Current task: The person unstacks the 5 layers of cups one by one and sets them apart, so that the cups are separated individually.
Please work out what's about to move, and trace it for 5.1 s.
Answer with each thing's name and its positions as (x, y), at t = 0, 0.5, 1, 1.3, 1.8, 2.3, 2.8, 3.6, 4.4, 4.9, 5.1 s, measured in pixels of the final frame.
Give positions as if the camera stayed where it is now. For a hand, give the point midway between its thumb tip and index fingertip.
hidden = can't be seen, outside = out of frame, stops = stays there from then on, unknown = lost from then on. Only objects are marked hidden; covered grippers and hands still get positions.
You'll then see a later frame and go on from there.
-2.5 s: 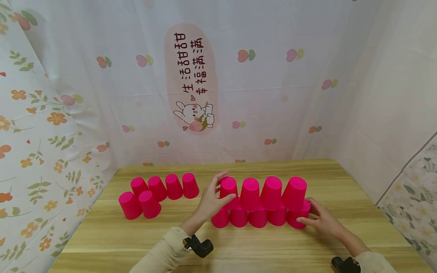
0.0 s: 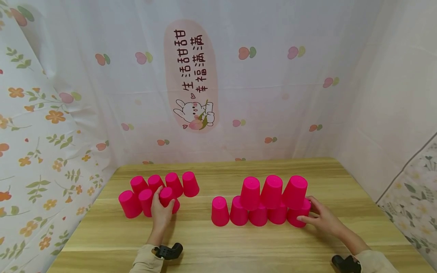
pink plastic cup: (250, 193) (250, 193) (250, 193) (250, 193) (250, 193) (250, 192) (248, 191) (193, 180) (186, 198) stops
left hand: (169, 194) (168, 194) (174, 178) (196, 171) (247, 181) (257, 186) (254, 185) (196, 173) (187, 192) (186, 191) (186, 183)

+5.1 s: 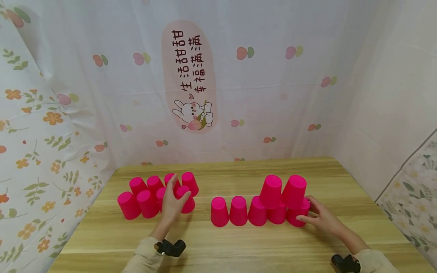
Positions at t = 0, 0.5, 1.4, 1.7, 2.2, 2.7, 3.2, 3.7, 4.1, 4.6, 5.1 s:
pink plastic cup: (271, 191) (271, 191) (272, 191) (271, 191) (266, 187) (218, 167) (158, 174) (115, 201) (114, 219) (118, 226) (119, 225)
left hand: (185, 184) (220, 168) (279, 186) (278, 188) (271, 182) (221, 163) (158, 170) (114, 196) (109, 215) (117, 226) (118, 224)

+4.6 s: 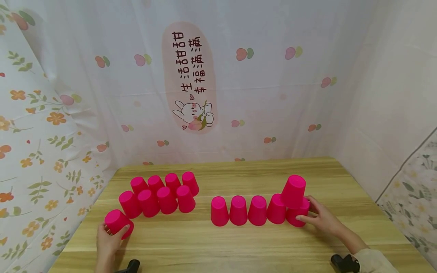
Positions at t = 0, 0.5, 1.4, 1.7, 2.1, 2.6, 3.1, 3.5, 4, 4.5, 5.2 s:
pink plastic cup: (294, 191) (294, 191) (294, 191) (294, 191) (294, 191) (294, 191) (295, 190) (295, 190) (289, 187) (256, 179) (176, 185)
left hand: (118, 225) (120, 223) (127, 188) (164, 175) (219, 164) (283, 173) (302, 184) (302, 185) (296, 182) (262, 172) (179, 179)

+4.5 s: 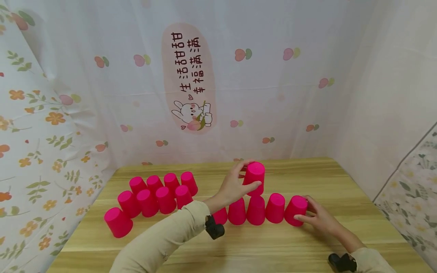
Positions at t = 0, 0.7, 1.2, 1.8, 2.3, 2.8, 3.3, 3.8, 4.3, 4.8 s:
pink plastic cup: (254, 179) (174, 184) (136, 208) (139, 222) stops
pink plastic cup: (220, 215) (220, 215) (220, 215) (220, 215) (220, 215) (220, 215) (220, 215) (217, 210) (209, 208) (169, 211)
left hand: (261, 172) (178, 179) (135, 200) (135, 216) (136, 215) (138, 198) (191, 188) (222, 203) (212, 202) (171, 205)

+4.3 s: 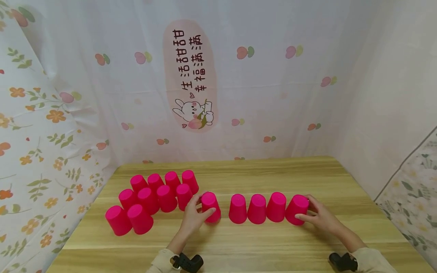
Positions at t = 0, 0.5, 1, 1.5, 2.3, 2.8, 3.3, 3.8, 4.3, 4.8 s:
pink plastic cup: (211, 207) (171, 210) (163, 217) stops
pink plastic cup: (238, 209) (238, 209) (238, 209) (238, 209) (238, 209) (238, 209) (230, 208) (191, 209) (182, 213) (182, 215)
left hand: (213, 200) (172, 204) (163, 211) (160, 212) (207, 187) (243, 201) (234, 201) (194, 201) (184, 207) (183, 207)

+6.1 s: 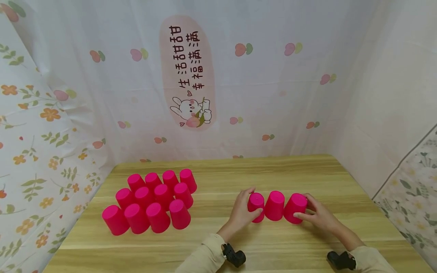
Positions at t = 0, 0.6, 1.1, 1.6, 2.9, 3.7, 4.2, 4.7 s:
pink plastic cup: (255, 208) (240, 194) (208, 177) (204, 182) stops
pink plastic cup: (274, 206) (274, 206) (274, 206) (274, 206) (274, 206) (275, 206) (273, 206) (239, 192)
left hand: (261, 199) (244, 189) (211, 173) (206, 178) (248, 165) (281, 200) (279, 200) (244, 186)

